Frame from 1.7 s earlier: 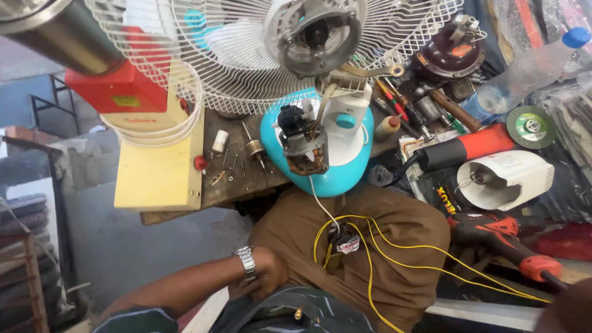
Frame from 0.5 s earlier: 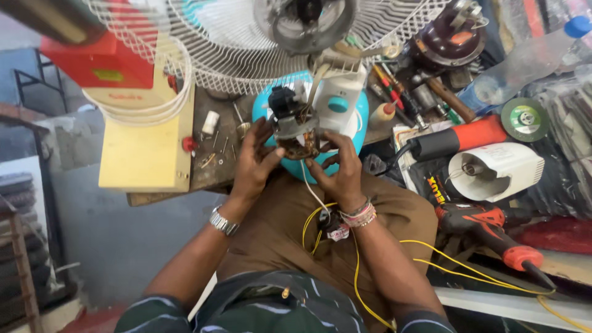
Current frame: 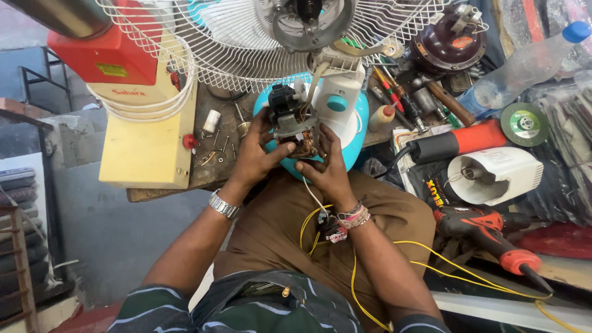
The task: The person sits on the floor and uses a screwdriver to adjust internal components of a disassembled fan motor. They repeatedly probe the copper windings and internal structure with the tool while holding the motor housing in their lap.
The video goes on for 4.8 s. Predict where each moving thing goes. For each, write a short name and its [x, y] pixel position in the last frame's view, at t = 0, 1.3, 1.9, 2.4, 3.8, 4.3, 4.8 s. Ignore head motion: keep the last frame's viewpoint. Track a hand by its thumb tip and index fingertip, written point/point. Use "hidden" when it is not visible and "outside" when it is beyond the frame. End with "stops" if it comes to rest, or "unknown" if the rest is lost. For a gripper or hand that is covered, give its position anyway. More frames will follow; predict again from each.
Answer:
copper-wound motor stator: [300, 143] [301, 165] [313, 161] [321, 156] [309, 142] [312, 142] [315, 140]
grey motor end cover with black gearbox: [290, 111] [301, 133] [285, 110] [314, 126] stops
left hand: [292, 146]/[271, 104] [286, 130]/[291, 116] [267, 104]/[283, 95] [258, 125]/[287, 131] [282, 138]/[305, 130] [286, 139]/[309, 137] [230, 114]/[255, 149]
right hand: [298, 166]/[320, 126] [290, 188]/[330, 130] [303, 187]/[344, 144] [311, 188]/[349, 137] [296, 174]/[337, 145] [302, 166]/[341, 136] [306, 160]/[338, 134]

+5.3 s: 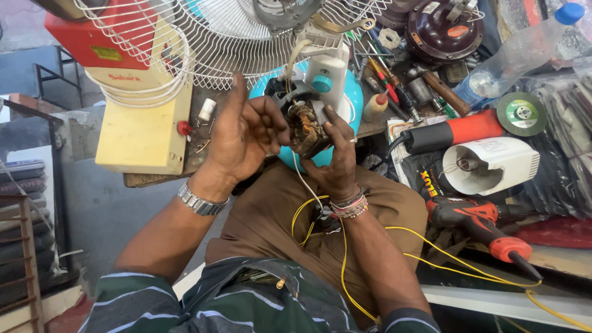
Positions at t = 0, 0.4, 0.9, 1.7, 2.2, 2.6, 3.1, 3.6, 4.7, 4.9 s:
left hand: [229, 76]/[275, 126] [256, 88]/[294, 142] [259, 90]/[289, 130] [266, 132]/[269, 140] [278, 134]/[283, 138] [283, 131]/[298, 133] [287, 148]/[291, 139] [293, 161]/[298, 148] [277, 141]/[277, 130] [273, 142]/[273, 132]
right hand: [299, 151]/[327, 124] [297, 152]/[325, 127] [302, 152]/[329, 126] [301, 155]/[330, 127] [304, 153]/[331, 124] [297, 158]/[335, 116] [317, 151]/[331, 110] [348, 139]/[321, 117] [346, 130]/[295, 128] [346, 131]/[296, 128]

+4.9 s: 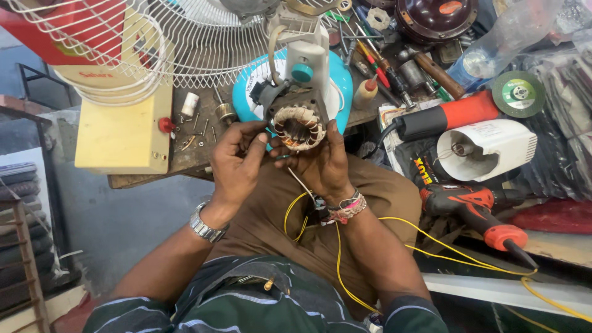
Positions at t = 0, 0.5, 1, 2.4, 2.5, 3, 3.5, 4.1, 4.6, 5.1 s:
copper-wound motor stator: [299, 124] [289, 122] [284, 130] [279, 154] [281, 159] [280, 159] [277, 133] [264, 119] [247, 133] [241, 137]
green-handled screwdriver: hidden hidden hidden [338, 15] [338, 15] [338, 15] [346, 24] [374, 53] [287, 114] [246, 121]
left hand: [262, 136]/[262, 126] [241, 126]/[277, 133] [251, 114]/[290, 111] [249, 142]/[276, 137] [250, 146]/[274, 139] [250, 147]/[273, 137] [244, 118]/[273, 111] [229, 97]/[275, 104] [220, 96]/[267, 117] [220, 97]/[262, 120]
right hand: [338, 121]/[286, 120] [302, 139]/[308, 103] [360, 126]/[375, 102] [367, 26]/[366, 27] [359, 29]/[352, 20] [350, 35]/[348, 19] outside [365, 64]/[377, 52] [285, 116]/[289, 105] [258, 119]/[253, 109]

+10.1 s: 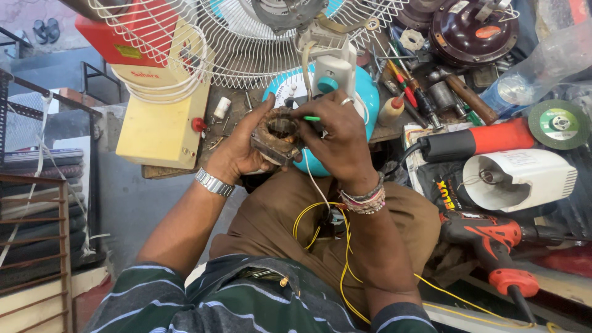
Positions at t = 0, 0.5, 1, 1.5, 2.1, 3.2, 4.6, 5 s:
green-handled screwdriver: [310, 118] [305, 122] [308, 115] [308, 113] [306, 111] [456, 100] hidden hidden
right hand: [300, 122]/[298, 111] [297, 122]/[293, 110] [296, 120]/[295, 108] [296, 120]/[293, 109] [297, 120]/[293, 109] [433, 107]/[446, 104] [468, 113]/[472, 108] [457, 111]/[462, 109]

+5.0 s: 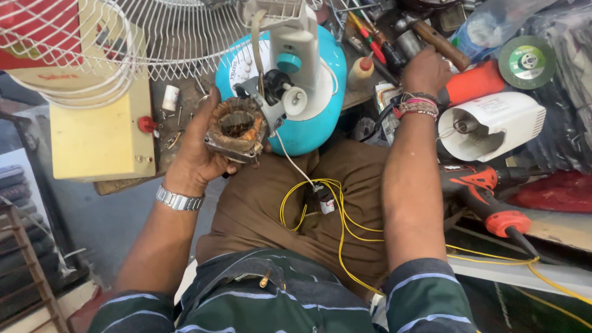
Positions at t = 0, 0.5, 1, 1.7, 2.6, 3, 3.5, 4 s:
green-handled screwdriver: hidden hidden hidden [506, 37] [441, 63] [478, 77] [472, 77] [455, 86]
right hand: [421, 58]/[426, 54] [417, 62]/[424, 51] [430, 59]/[434, 50] [492, 42]/[505, 31] [438, 68]/[436, 69] [506, 71]/[502, 63] [501, 72]/[498, 62] [478, 80]/[473, 74]

